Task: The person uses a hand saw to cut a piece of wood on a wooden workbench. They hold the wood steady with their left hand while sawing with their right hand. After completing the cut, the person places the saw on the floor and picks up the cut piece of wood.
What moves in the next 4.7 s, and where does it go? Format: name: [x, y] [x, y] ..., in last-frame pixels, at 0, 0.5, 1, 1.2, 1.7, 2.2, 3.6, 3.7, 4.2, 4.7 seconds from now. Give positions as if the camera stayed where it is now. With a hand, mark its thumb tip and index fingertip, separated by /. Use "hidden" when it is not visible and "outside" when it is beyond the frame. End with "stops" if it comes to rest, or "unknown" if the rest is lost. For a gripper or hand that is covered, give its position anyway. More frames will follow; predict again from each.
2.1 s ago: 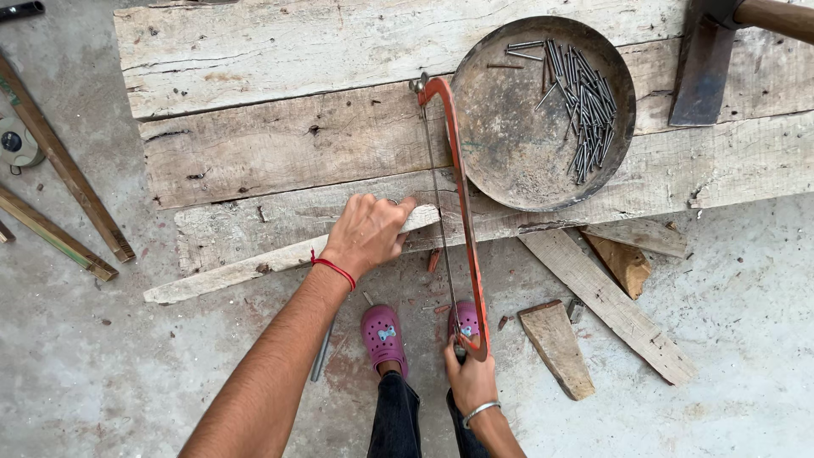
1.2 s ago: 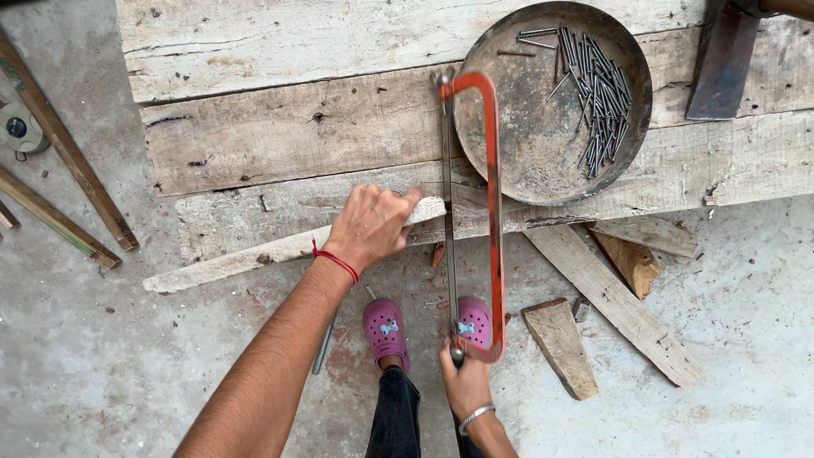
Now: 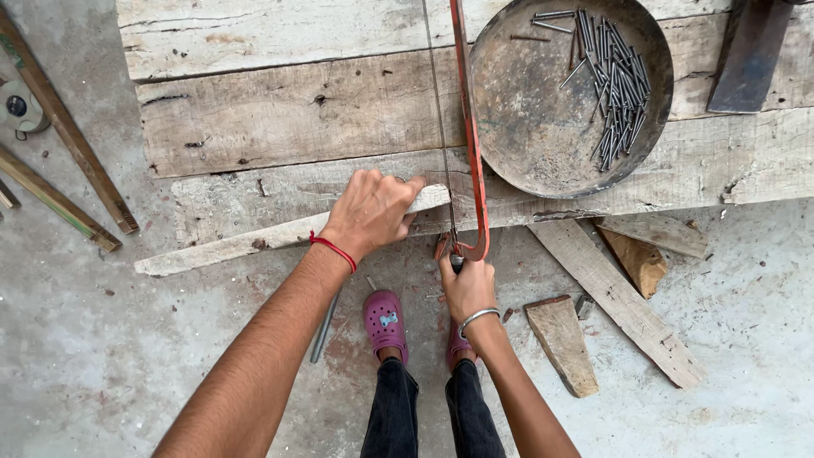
orange hacksaw: [466, 114] [470, 123] [477, 149] [474, 180] [471, 152] [474, 137] [453, 188] [454, 187] [465, 190] [587, 243]
short pale wooden board: [296, 232] [293, 230] [295, 232] [297, 232] [296, 232] [298, 230] [294, 224] [295, 227] [294, 225] [290, 209]
left hand: [400, 215]/[408, 190] [399, 211]/[404, 189] [398, 214]/[406, 191] [397, 210]/[409, 185] [399, 213]/[407, 193] [399, 213]/[402, 192] [401, 207]/[405, 177] [403, 208]/[409, 178] [405, 208]/[402, 180] [409, 200]/[401, 158]
right hand: [445, 267]/[454, 269] [445, 272]/[452, 282] [445, 294]/[452, 300] [452, 317]/[462, 310] [446, 293]/[452, 292] [443, 272]/[449, 278] [466, 324]/[478, 316] [466, 320]/[477, 311] [454, 326]/[463, 324] [482, 369]/[489, 379]

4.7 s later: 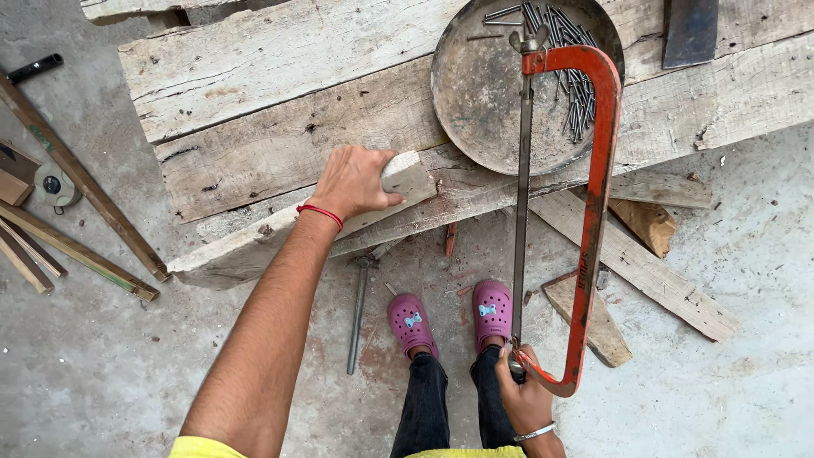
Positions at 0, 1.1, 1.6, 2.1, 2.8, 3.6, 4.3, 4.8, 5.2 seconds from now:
orange hacksaw: [582, 214] [537, 244] [473, 228] [462, 217] [455, 228] [448, 221] [448, 225] [466, 220] [484, 208]
short pale wooden board: [296, 226] [306, 230] [304, 250] [303, 251] [308, 252] [308, 257] [327, 271] [327, 273] [306, 258]
left hand: [402, 202]/[390, 164] [402, 217]/[392, 164] [386, 228]/[398, 201] [381, 224]/[397, 202] [391, 232]/[399, 207] [379, 237]/[400, 206] [403, 247]/[414, 225] [397, 252]/[414, 224] [378, 239]/[401, 208]
right hand: [502, 352]/[511, 362] [512, 376]/[525, 386] [482, 355]/[491, 347] [461, 341]/[471, 335] [452, 342]/[463, 338] [463, 332]/[473, 329] [488, 329]/[498, 327] [508, 326]/[513, 322] [510, 332]/[519, 328]

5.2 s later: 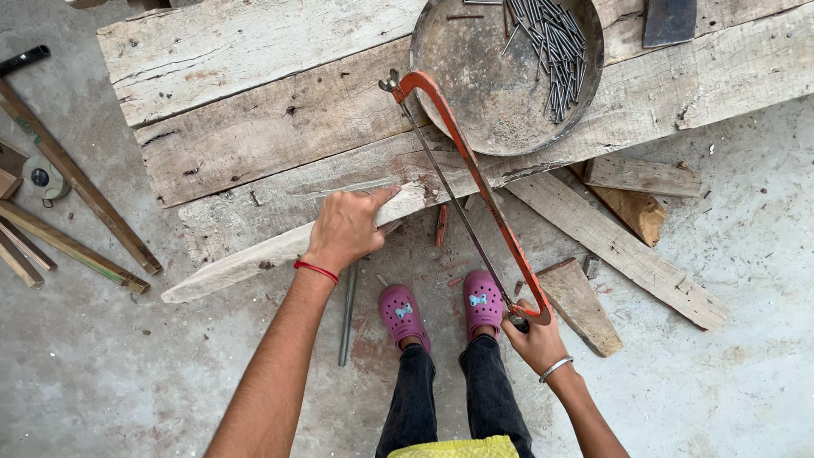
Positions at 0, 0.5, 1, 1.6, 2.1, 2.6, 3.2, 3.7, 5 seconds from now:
orange hacksaw: [477, 195] [470, 202] [497, 199] [490, 205] [480, 166] [482, 150] [465, 112] [466, 119] [451, 97]
short pale wooden board: [295, 244] [284, 205] [298, 193] [300, 186] [292, 182] [289, 178] [281, 159] [285, 158] [289, 160]
left hand: [368, 225]/[392, 194] [386, 196]/[364, 138] [390, 182]/[371, 126] [385, 205]/[369, 122] [379, 193]/[368, 131] [379, 178]/[379, 128] [396, 136]/[372, 109] [395, 137]/[371, 115] [371, 128]/[362, 127]
right hand: [505, 319]/[514, 316] [485, 327]/[495, 322] [493, 334]/[503, 327] [495, 339]/[503, 336] [487, 324]/[498, 320] [488, 312]/[499, 309] [475, 278]/[488, 271] [474, 284]/[486, 283] [456, 264]/[465, 265]

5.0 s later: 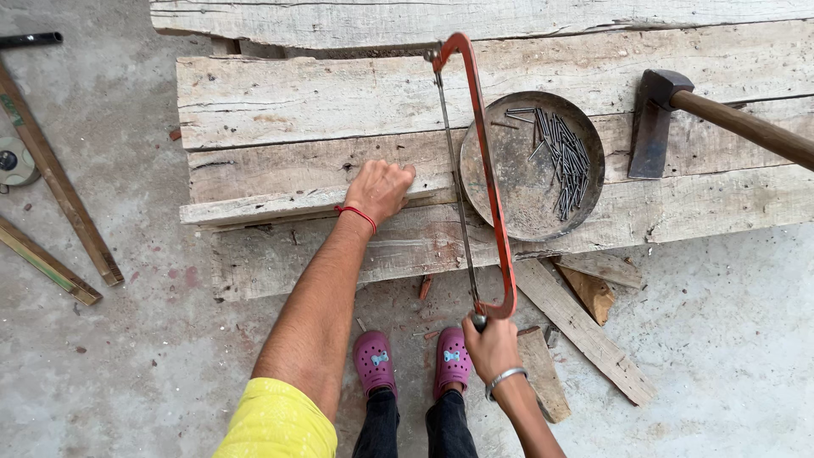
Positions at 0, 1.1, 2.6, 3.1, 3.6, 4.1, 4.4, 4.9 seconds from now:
orange hacksaw: [482, 181] [471, 126] [471, 119] [469, 116] [473, 112] [471, 119] [479, 183] [480, 164]
right hand: [468, 317]/[473, 319] [452, 257]/[462, 264] [459, 258]/[469, 261] [459, 255]/[472, 268] [456, 242]/[468, 253] [459, 262]/[469, 266] [460, 316]/[470, 305] [458, 290]/[466, 286]

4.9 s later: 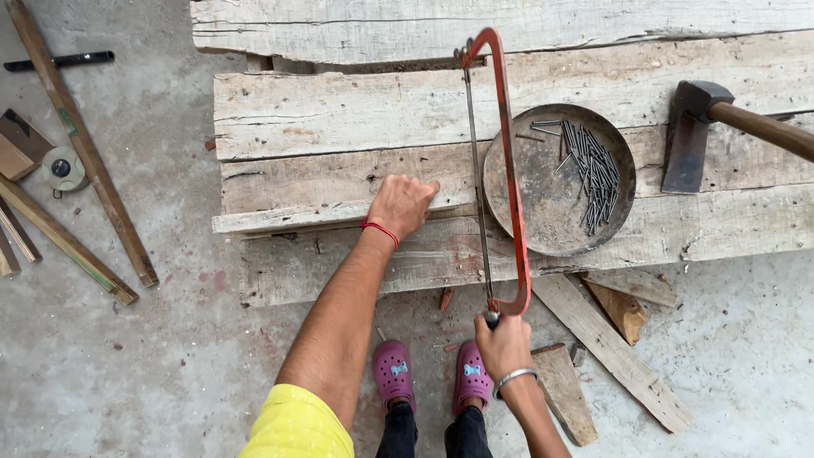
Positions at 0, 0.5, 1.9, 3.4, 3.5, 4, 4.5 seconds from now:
orange hacksaw: [505, 176] [507, 172] [508, 170] [500, 113] [499, 88] [507, 238] [534, 244]
short pale wooden board: [345, 212] [343, 204] [340, 200] stops
left hand: [421, 204]/[422, 195] [425, 196]/[416, 188] [423, 202]/[415, 187] [421, 204]/[420, 188] [424, 206]/[420, 187] [425, 209]/[420, 175] [427, 203]/[418, 180]
right hand: [476, 304]/[485, 300] [476, 312]/[489, 304] [485, 312]/[495, 308] [474, 249]/[491, 258] [477, 226]/[488, 239] [477, 382]/[486, 373] [492, 385]/[502, 380]

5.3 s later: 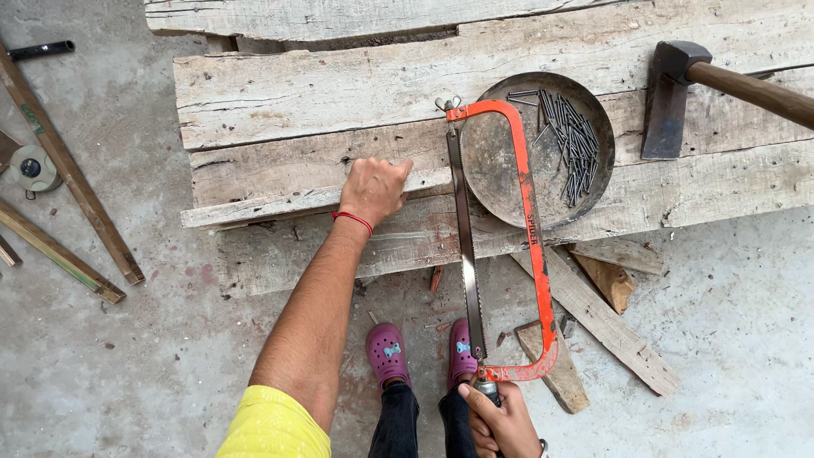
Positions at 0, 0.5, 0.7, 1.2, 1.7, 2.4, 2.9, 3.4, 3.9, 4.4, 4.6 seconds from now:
orange hacksaw: [519, 244] [525, 244] [515, 237] [473, 242] [541, 242] [515, 209] [483, 188] [463, 136] [461, 138] [467, 173] [461, 108]
right hand: [464, 391]/[470, 395] [475, 392]/[479, 394] [479, 377]/[494, 386] [477, 374]/[489, 363] [464, 406]/[476, 413] [470, 357]/[480, 363] [470, 337]/[480, 345] [461, 271]/[471, 283] [461, 283]/[470, 295] [466, 319]/[473, 311] [453, 257]/[464, 262]

